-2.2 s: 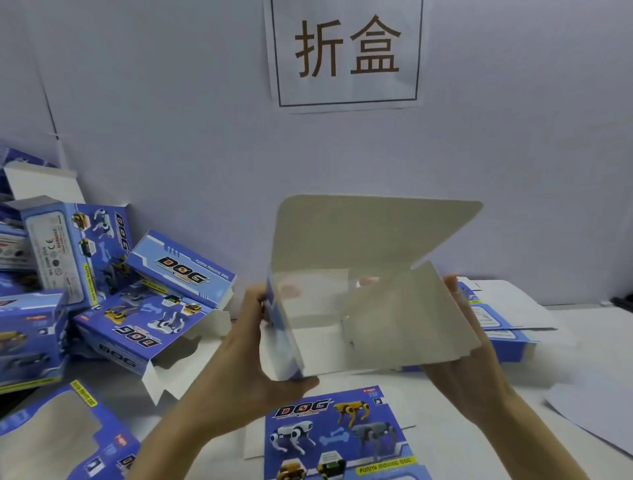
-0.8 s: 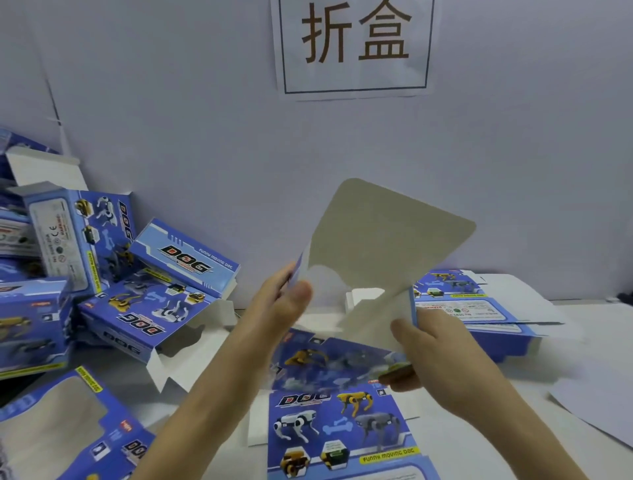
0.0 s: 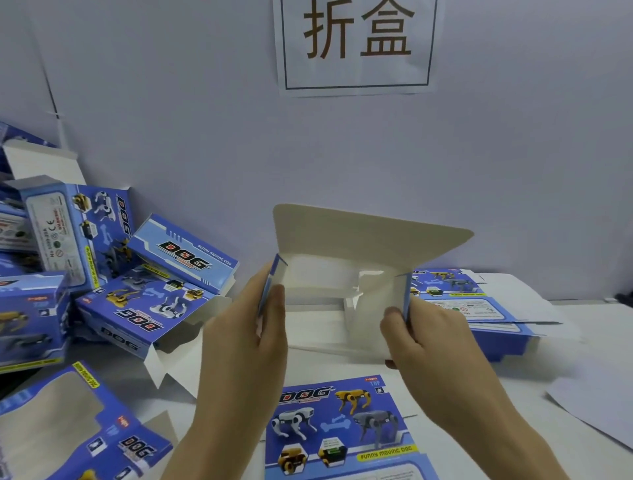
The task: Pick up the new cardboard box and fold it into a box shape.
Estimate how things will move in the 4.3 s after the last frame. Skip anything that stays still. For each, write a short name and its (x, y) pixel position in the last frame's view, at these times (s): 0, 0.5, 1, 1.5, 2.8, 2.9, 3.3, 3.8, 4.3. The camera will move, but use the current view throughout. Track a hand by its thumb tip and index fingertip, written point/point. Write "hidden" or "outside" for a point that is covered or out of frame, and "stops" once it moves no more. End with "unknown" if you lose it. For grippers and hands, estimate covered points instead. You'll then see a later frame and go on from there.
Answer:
blue robot dog toy box: (346, 292) (355, 292) (341, 268) (348, 301) (321, 305) (323, 304) (323, 310) (310, 313) (306, 319)
left hand: (279, 284)/(288, 320) (292, 263)/(287, 251) (342, 345)/(250, 207) (296, 291)/(282, 271) (340, 383)/(304, 248) (336, 381)/(301, 249) (345, 388)/(311, 254) (351, 379)/(313, 251) (363, 385)/(317, 257)
right hand: (379, 305)/(384, 330) (400, 275)/(397, 303) (407, 260)/(405, 312) (399, 305)/(383, 309) (456, 261)/(451, 230) (457, 253)/(448, 225) (470, 254)/(432, 249) (408, 270)/(402, 227) (391, 297)/(367, 245)

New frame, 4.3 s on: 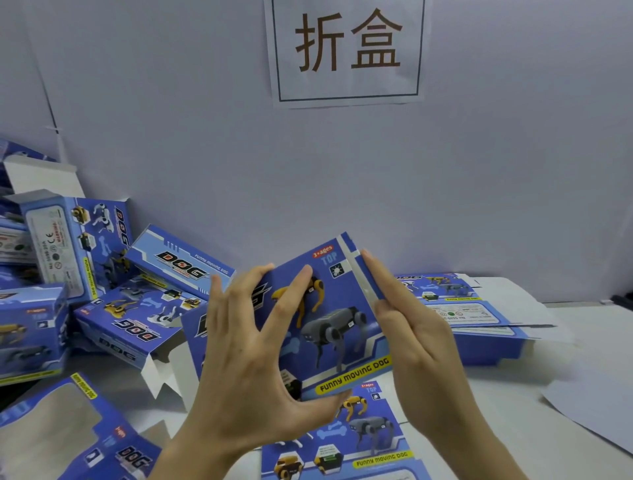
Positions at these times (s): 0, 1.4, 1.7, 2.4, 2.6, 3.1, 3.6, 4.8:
blue robot dog toy box: (297, 327) (304, 332) (309, 341) (310, 322) (295, 323) (284, 321) (286, 325) (314, 266)
left hand: (353, 390)/(307, 265) (359, 408)/(316, 264) (361, 404)/(331, 272) (362, 385)/(310, 257) (360, 381)/(310, 250) (349, 374)/(300, 250) (349, 385)/(313, 255) (294, 311)/(160, 259)
right hand: (378, 303)/(354, 253) (348, 325)/(336, 289) (345, 357)/(342, 278) (409, 275)/(379, 235) (362, 286)/(343, 243) (367, 306)/(340, 256) (325, 369)/(343, 257) (373, 323)/(435, 243)

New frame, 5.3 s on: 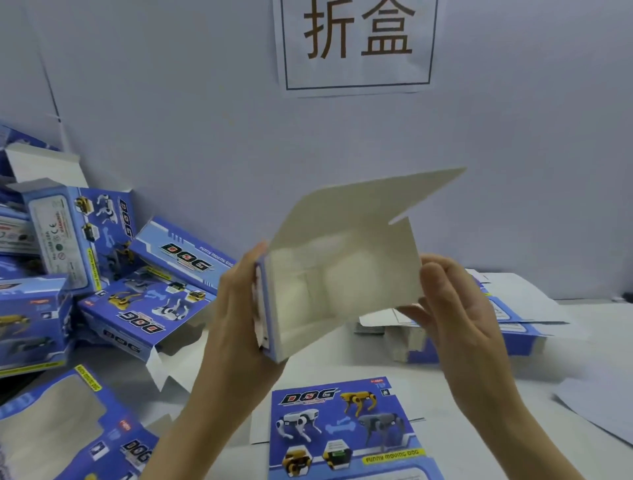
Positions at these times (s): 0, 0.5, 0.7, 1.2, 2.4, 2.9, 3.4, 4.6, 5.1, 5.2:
blue robot dog toy box: (336, 277) (349, 302) (340, 312) (402, 264) (327, 289) (332, 292) (337, 334) (347, 324) (296, 302) (310, 294)
left hand: (300, 337)/(270, 253) (304, 337)/(291, 256) (303, 344)/(310, 257) (327, 289)/(319, 259) (340, 354)/(269, 240) unknown
right hand: (425, 270)/(394, 271) (398, 273)/(389, 284) (414, 288)/(438, 331) (451, 280)/(444, 319) (374, 312)/(364, 290) (393, 298)/(389, 326) (397, 306)/(368, 300) (466, 255)/(453, 253) unknown

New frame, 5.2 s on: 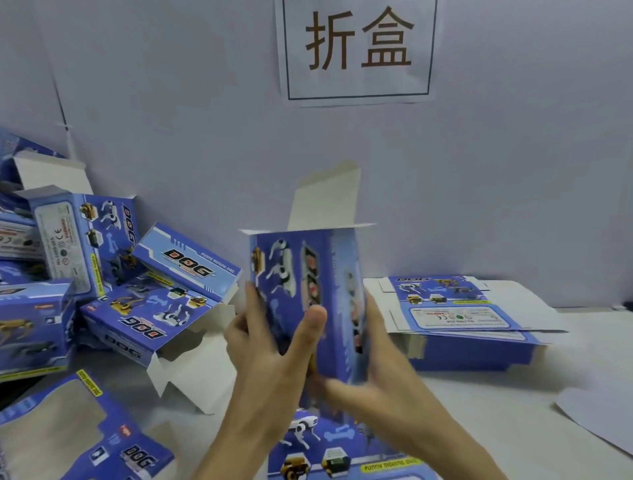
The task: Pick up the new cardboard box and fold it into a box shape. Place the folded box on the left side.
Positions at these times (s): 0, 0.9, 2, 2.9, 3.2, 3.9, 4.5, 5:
blue robot dog toy box: (309, 302) (340, 283) (272, 269) stops
blue robot dog toy box: (334, 450) (334, 450) (331, 421) (316, 351) (365, 287) (346, 307) (346, 306) (349, 274)
left hand: (323, 310)/(253, 265) (302, 330)/(305, 301) (331, 431)/(320, 401) (274, 298)/(263, 291) (295, 286)/(279, 251) (308, 311)/(288, 277) (277, 297)/(281, 285) (336, 350)/(298, 272)
right hand: (305, 384)/(353, 282) (365, 323)/(371, 266) (346, 412)/(351, 400) (404, 302)/(445, 253) (393, 293)/(419, 256) (398, 299)/(383, 312) (400, 302)/(389, 296) (461, 258)/(386, 258)

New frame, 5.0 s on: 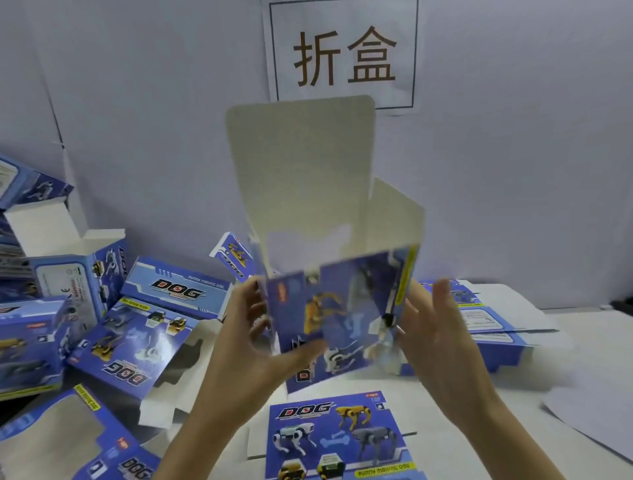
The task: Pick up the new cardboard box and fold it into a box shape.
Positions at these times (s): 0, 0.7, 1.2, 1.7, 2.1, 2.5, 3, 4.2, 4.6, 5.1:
blue robot dog toy box: (331, 287) (344, 334) (366, 315) (333, 321) (341, 306) (336, 310) (334, 353) (301, 353) (283, 350) (285, 348)
left hand: (324, 359)/(287, 284) (315, 376)/(308, 296) (324, 367)/(322, 275) (274, 309)/(281, 330) (362, 401)/(263, 254) (368, 395)/(268, 263) (341, 156)/(331, 170) (373, 402)/(317, 269) (364, 390)/(308, 270) (354, 385)/(294, 269)
right hand: (436, 269)/(370, 270) (389, 301)/(393, 325) (412, 301)/(420, 335) (372, 310)/(373, 336) (371, 314)/(363, 323) (378, 300)/(372, 343) (359, 336)/(342, 355) (392, 291)/(374, 294) (339, 320)/(329, 270) (311, 359)/(312, 279)

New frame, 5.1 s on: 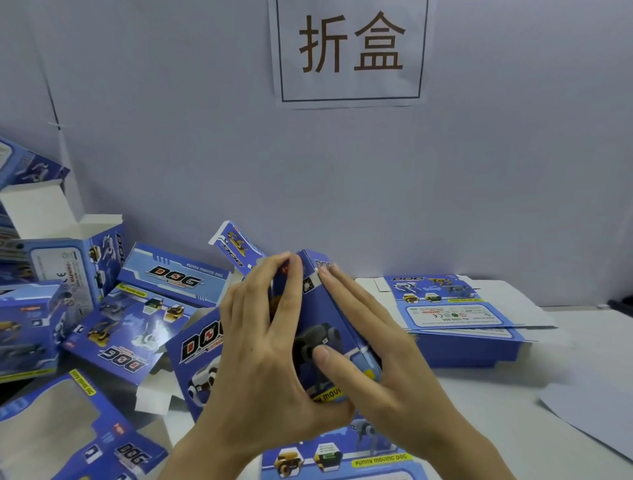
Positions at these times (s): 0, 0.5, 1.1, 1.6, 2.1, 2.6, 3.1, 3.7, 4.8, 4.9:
blue robot dog toy box: (287, 336) (287, 322) (305, 289) (288, 254) (341, 313) (351, 303) (341, 292) (307, 288) (356, 346) (349, 343)
left hand: (355, 376)/(297, 257) (348, 368)/(283, 242) (354, 354)/(291, 240) (313, 326)/(288, 286) (306, 352)/(289, 275) (347, 376)/(312, 253) (274, 295)/(268, 275) (244, 294)/(248, 288) (321, 385)/(311, 305) (346, 370)/(305, 278)
right hand: (313, 349)/(316, 267) (323, 336)/(327, 285) (358, 308)/(400, 245) (379, 297)/(389, 246) (427, 275)/(419, 266) (413, 306)/(402, 327) (401, 295)/(390, 315) (348, 315)/(360, 273) (368, 330)/(364, 340) (362, 343)/(360, 350)

